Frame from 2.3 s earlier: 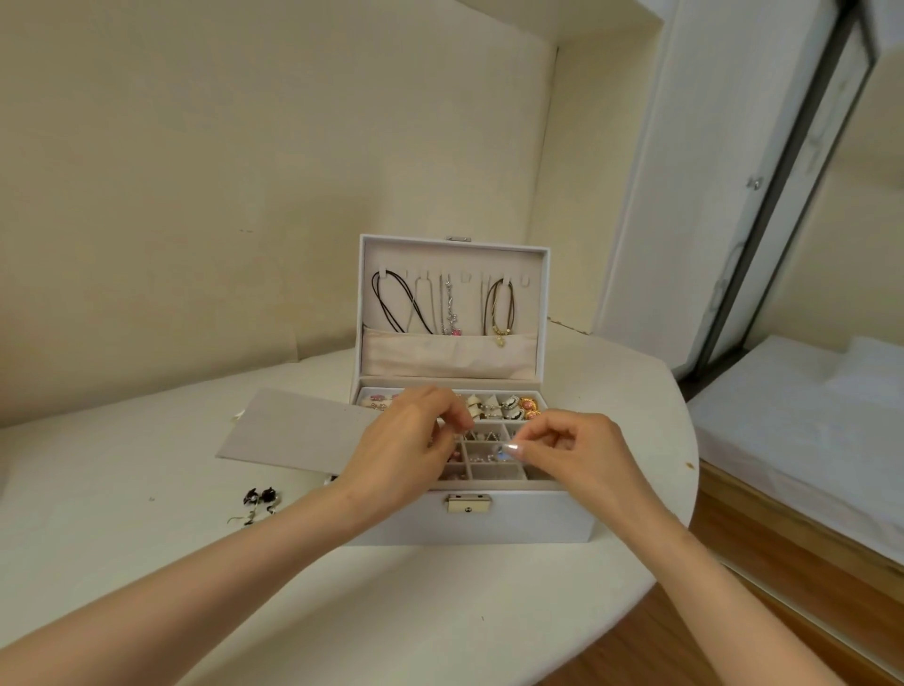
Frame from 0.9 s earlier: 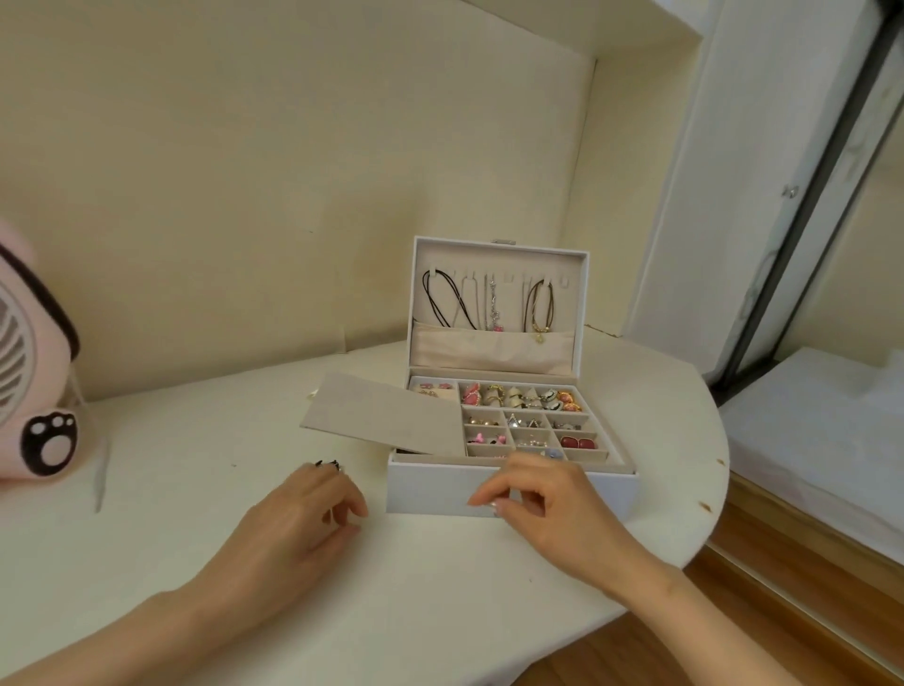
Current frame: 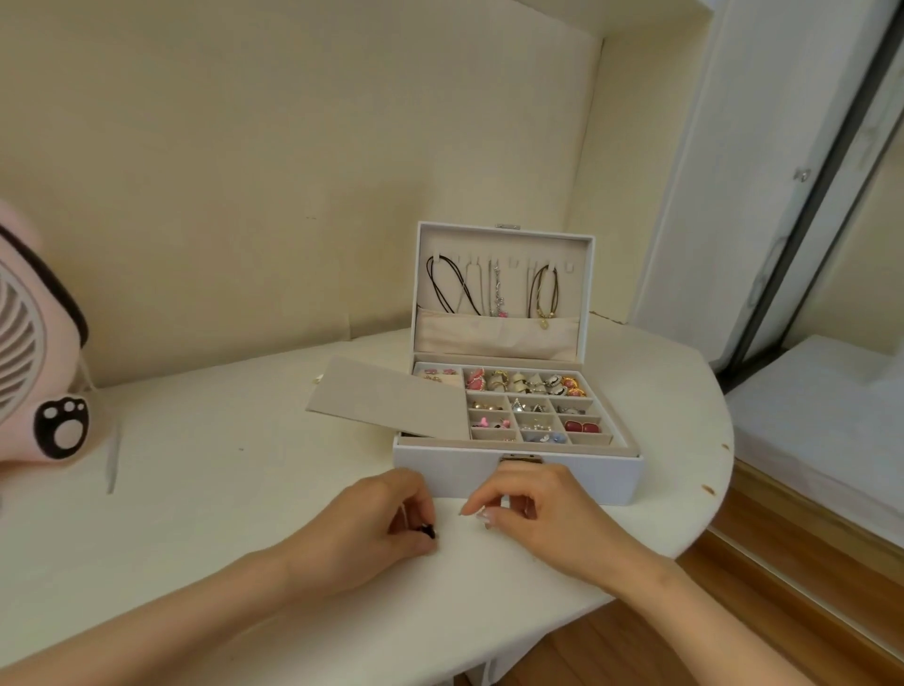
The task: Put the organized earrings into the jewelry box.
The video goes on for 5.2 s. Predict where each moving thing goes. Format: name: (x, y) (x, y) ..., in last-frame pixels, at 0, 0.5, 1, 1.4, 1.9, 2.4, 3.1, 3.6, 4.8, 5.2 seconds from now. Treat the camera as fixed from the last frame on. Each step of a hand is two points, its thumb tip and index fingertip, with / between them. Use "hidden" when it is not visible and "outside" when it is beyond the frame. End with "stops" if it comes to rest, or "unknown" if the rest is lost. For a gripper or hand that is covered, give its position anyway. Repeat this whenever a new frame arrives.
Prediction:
black flower dangle earring: (386, 502) (424, 534) (451, 524) hidden hidden hidden hidden hidden hidden hidden
black flower dangle earring: (427, 532) (453, 526) (498, 500) (576, 425) (626, 422) (616, 418) hidden hidden hidden hidden
left hand: (435, 538)/(429, 522) (439, 512)/(450, 506) (469, 503)/(477, 506) (563, 416)/(556, 411) (588, 427)/(590, 422) (580, 433)/(590, 436) (548, 423)/(587, 420) (551, 419)/(598, 408) (579, 437)/(601, 425) (554, 473)/(553, 472)
right hand: (480, 513)/(459, 513) (445, 547)/(448, 521) (495, 509)/(504, 505) (585, 437)/(580, 424) (625, 408)/(629, 396) (613, 415)/(613, 404) (627, 404)/(609, 417) (627, 397)/(609, 422) (628, 394)/(610, 433) (613, 429)/(601, 419)

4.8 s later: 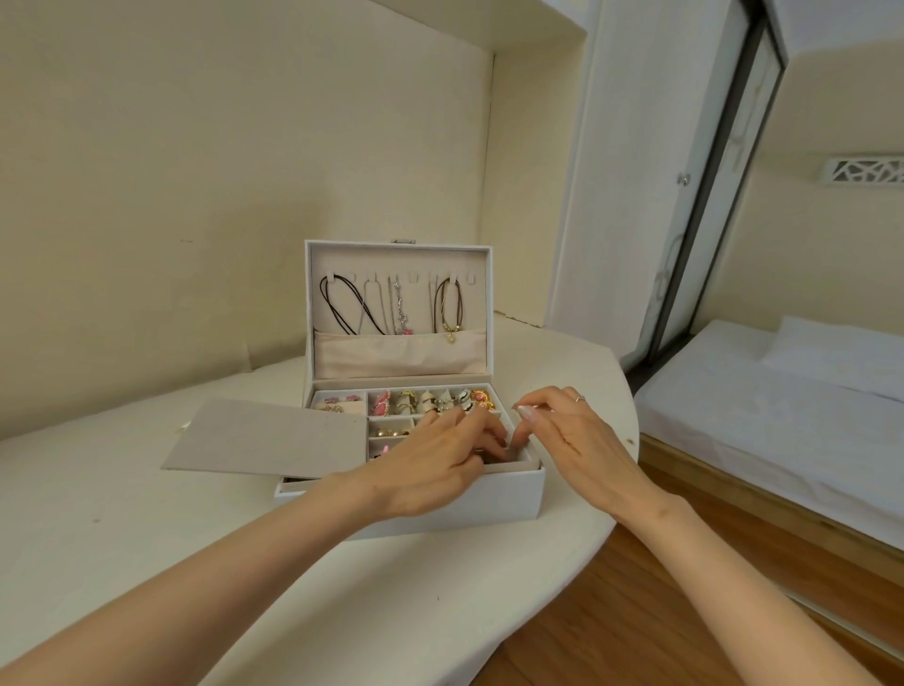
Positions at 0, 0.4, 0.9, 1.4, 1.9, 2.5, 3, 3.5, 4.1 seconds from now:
gray inner compartment cover: (273, 440) (273, 440) (277, 422) (442, 448) (435, 444) (438, 441) (443, 439) (428, 404) (252, 438)
left hand: (478, 457)/(504, 439) (444, 504)/(445, 502) (292, 513)/(263, 426) (393, 523)/(412, 458) (405, 497)/(415, 447) (449, 468)/(454, 435) (464, 451)/(459, 411) (423, 482)/(442, 450) (344, 514)/(395, 459)
right hand: (525, 406)/(515, 446) (514, 442)/(503, 434) (524, 450)/(526, 418) (535, 436)/(509, 424) (499, 435)/(474, 424) (473, 420)/(457, 410) (480, 417)/(473, 388) (520, 384)/(519, 340) (444, 419)/(446, 418)

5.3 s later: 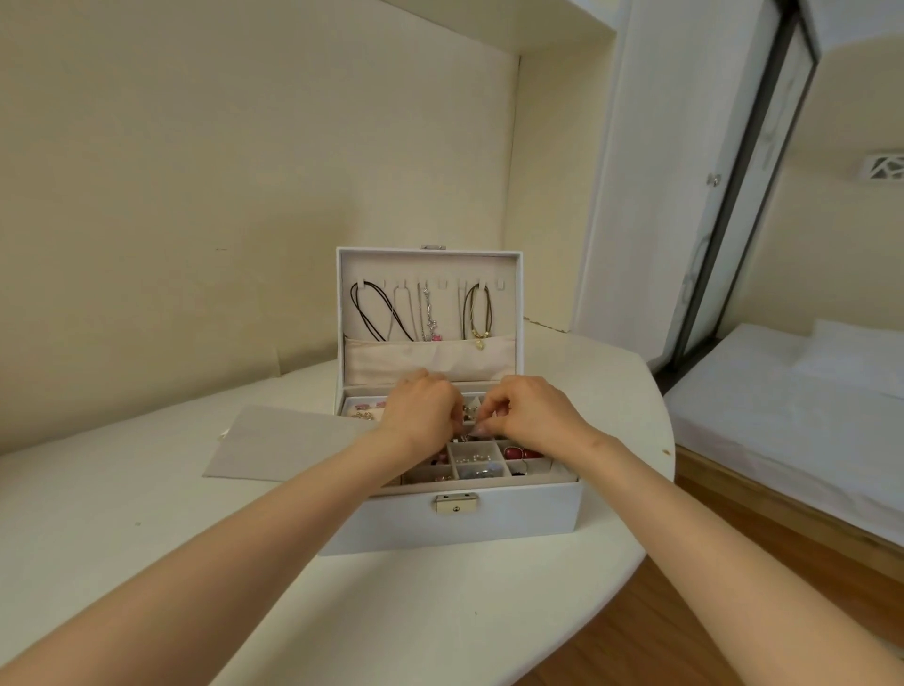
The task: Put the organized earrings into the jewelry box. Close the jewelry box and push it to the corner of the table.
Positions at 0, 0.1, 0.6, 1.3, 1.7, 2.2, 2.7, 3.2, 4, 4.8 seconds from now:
white jewelry box with hinged lid: (438, 406) (438, 406) (438, 406) (438, 406) (438, 406) (438, 406) (438, 406) (438, 406) (440, 401) (451, 457)
gray inner compartment cover: (292, 446) (292, 446) (292, 446) (292, 446) (292, 446) (292, 446) (483, 442) (478, 452) (479, 452) hidden
left hand: (461, 413)/(460, 409) (459, 417)/(459, 417) (459, 418)/(454, 419) (463, 408)/(465, 406) (454, 419)/(465, 411) (309, 534)/(266, 487) (417, 545)/(417, 482) (483, 484)/(496, 448) (330, 307)/(357, 334) (350, 422)/(351, 405)
right hand: (470, 429)/(476, 425) (470, 429)/(476, 426) (476, 417)/(474, 421) (482, 423)/(469, 423) (497, 415)/(486, 416) (565, 457)/(558, 435) (573, 446)/(561, 409) (512, 441)/(495, 428) (532, 295)/(523, 311) (556, 423)/(541, 418)

